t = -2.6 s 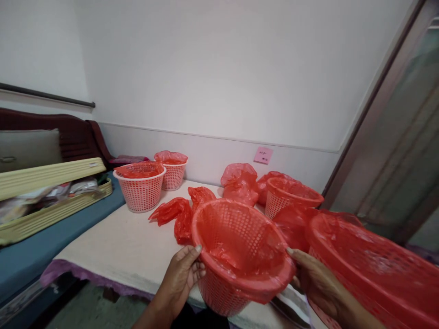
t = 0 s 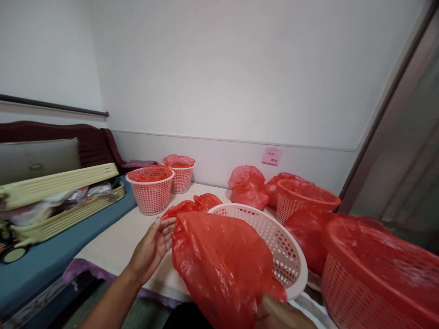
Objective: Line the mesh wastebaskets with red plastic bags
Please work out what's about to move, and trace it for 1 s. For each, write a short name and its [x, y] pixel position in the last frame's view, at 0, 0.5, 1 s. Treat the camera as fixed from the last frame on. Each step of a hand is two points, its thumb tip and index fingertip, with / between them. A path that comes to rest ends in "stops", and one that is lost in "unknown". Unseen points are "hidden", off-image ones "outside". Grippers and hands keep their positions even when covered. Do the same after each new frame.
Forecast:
red plastic bag: hidden [223, 267] [233, 266]
left hand: [162, 218]/[176, 220] [158, 256]/[160, 261] [181, 276]/[172, 277]

